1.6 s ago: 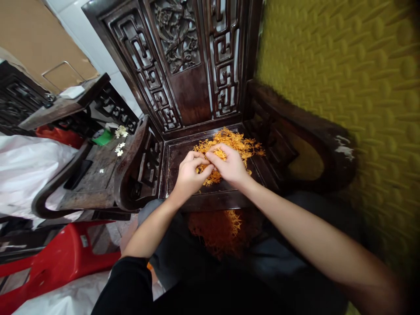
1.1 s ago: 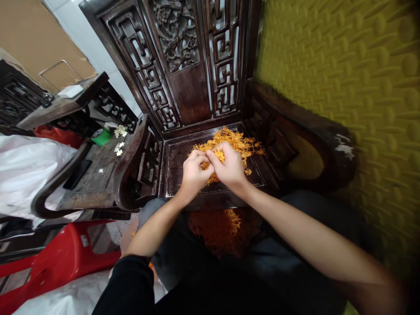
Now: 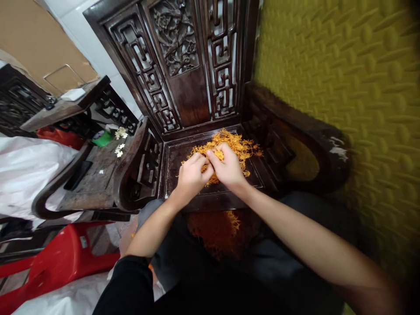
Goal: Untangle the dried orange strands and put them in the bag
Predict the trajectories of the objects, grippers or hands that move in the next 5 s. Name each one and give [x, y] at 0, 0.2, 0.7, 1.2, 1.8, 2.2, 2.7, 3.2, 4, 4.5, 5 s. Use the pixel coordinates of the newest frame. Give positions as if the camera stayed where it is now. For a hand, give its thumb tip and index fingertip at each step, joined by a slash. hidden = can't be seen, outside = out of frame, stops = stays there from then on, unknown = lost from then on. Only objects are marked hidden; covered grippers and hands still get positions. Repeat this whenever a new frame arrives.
tangled pile of dried orange strands: [224, 149] [224, 150] [220, 149] [223, 150] [224, 150] [223, 150] [215, 159] [213, 159] [222, 154] [219, 159] [219, 159]
handful of orange pieces: [219, 155] [218, 156] [220, 157] [209, 166] [206, 166] [212, 162] [242, 140] [236, 140] [213, 170] [208, 165] [261, 150]
long bare orange stem: hidden hidden hidden hidden hidden hidden hidden hidden [169, 147] [193, 154] [158, 145]
left hand: [209, 164]/[210, 168] [208, 161]/[206, 168] [185, 148]/[185, 149] [203, 159]/[199, 155] [200, 160]/[194, 154] [203, 163]/[197, 159] [189, 161]/[186, 157] [189, 163]/[186, 158] [169, 142]/[161, 144] [201, 157]/[191, 155] [192, 184]/[181, 175]
right hand: [207, 150]/[212, 155] [206, 150]/[212, 156] [205, 158]/[204, 158] [197, 168]/[196, 161] [196, 169]/[198, 165] [199, 163]/[202, 165] [229, 140]/[232, 140] [222, 142]/[226, 147] [206, 173]/[212, 175] [196, 165]/[199, 169] [248, 140]/[237, 147]

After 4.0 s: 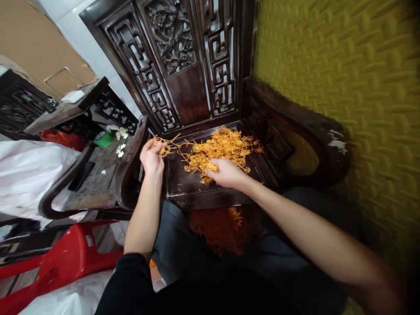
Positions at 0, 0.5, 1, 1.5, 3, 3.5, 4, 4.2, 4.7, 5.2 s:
tangled pile of dried orange strands: [220, 151] [218, 156] [218, 156] [218, 156] [218, 156] [219, 159] [220, 144] [208, 136] [196, 141] [197, 163]
handful of orange pieces: [211, 166] [207, 161] [256, 145] [213, 174] [142, 249] hidden hidden hidden hidden hidden
long bare orange stem: [167, 145] [191, 152] [155, 143] hidden hidden hidden hidden hidden hidden hidden
left hand: [167, 140]/[160, 142] [199, 154]/[190, 153] [190, 181]/[179, 172] [219, 235]/[203, 194] [147, 246]/[142, 249] [209, 189]/[208, 171] [203, 151]/[201, 148] [198, 142]/[186, 130] [193, 145]/[189, 135] [195, 149]/[186, 152]
right hand: [205, 170]/[211, 172] [195, 162]/[198, 166] [244, 135]/[233, 142] [205, 156]/[200, 162] [228, 235]/[221, 228] unknown

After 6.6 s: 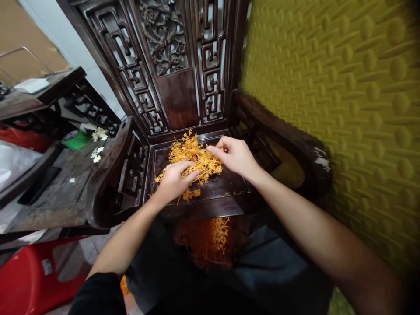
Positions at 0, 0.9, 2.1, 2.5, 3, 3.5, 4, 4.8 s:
left hand: [200, 171]/[198, 167] [188, 174]/[190, 172] [199, 173]/[197, 154] [189, 169]/[186, 153] [194, 168]/[187, 151] [187, 166]/[181, 149] [201, 175]/[202, 157] [189, 162]/[179, 142]
right hand: [209, 147]/[217, 152] [257, 117]/[250, 125] [216, 138]/[220, 145] [215, 139]/[215, 143] [205, 150]/[210, 156] [212, 163]/[206, 154] [213, 146]/[214, 154] [223, 131]/[222, 135]

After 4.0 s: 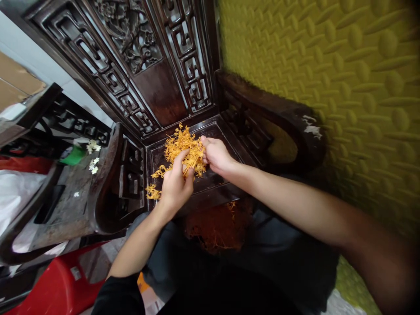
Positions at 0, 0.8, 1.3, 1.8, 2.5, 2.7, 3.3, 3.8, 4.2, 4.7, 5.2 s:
tangled pile of dried orange strands: [186, 151] [185, 158] [180, 156] [183, 158] [179, 156] [180, 157] [181, 154] [187, 156] [188, 154] [185, 157] [183, 158]
left hand: [191, 168]/[188, 150] [171, 158]/[160, 140] [171, 157]/[161, 142] [164, 157]/[154, 140] [170, 156]/[160, 142] [175, 162]/[163, 146] [184, 164]/[158, 140] [181, 162]/[165, 139] [185, 167]/[178, 146] [186, 173]/[180, 145] [188, 176]/[174, 143]
right hand: [200, 136]/[203, 145] [205, 120]/[205, 124] [192, 134]/[197, 145] [206, 134]/[208, 134] [178, 149]/[184, 161] [198, 130]/[203, 143] [186, 142]/[191, 150] [227, 106]/[227, 114] [196, 130]/[204, 144] [191, 146]/[199, 152] [187, 173]/[202, 177]

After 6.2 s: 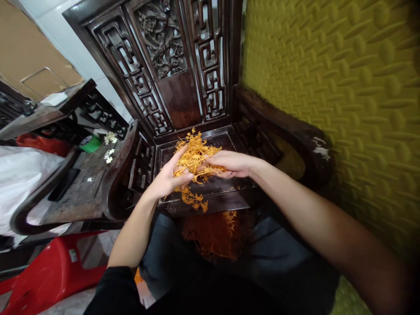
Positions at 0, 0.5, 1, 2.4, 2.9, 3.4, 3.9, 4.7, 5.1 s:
left hand: [194, 176]/[187, 146] [198, 181]/[198, 152] [195, 182]/[192, 151] [198, 187]/[203, 162] [201, 185]/[204, 167] [189, 158]/[192, 147] [199, 163]/[196, 155] [196, 159]/[195, 157] [173, 145]/[171, 147]
right hand: [202, 159]/[204, 167] [227, 122]/[230, 135] [200, 175]/[211, 181] [227, 125]/[232, 130] [212, 141]/[212, 145] [208, 151]/[201, 143] [199, 158]/[203, 162] [197, 161]/[202, 164] [205, 150]/[208, 152]

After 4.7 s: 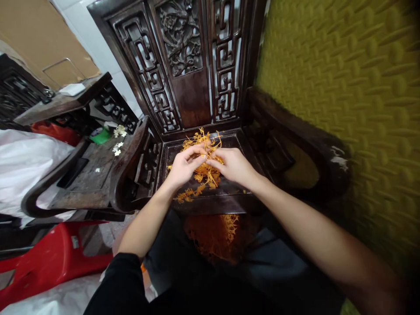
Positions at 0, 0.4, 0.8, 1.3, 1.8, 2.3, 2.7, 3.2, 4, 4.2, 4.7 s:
tangled pile of dried orange strands: [203, 160] [208, 160] [203, 159] [208, 159] [209, 159] [206, 155] [205, 156] [210, 164] [201, 158] [200, 158] [207, 153]
left hand: [208, 157]/[206, 155] [185, 142]/[183, 143] [177, 142]/[175, 141] [199, 147]/[196, 144] [202, 151]/[204, 142] [199, 145]/[202, 142] [199, 149]/[201, 142] [202, 164]/[200, 164] [158, 140]/[161, 145] [157, 140]/[160, 144] [189, 146]/[189, 149]
right hand: [207, 160]/[211, 164] [216, 149]/[219, 152] [225, 137]/[226, 145] [225, 141]/[221, 139] [227, 136]/[228, 141] [201, 169]/[199, 167] [205, 168]/[203, 166] unknown

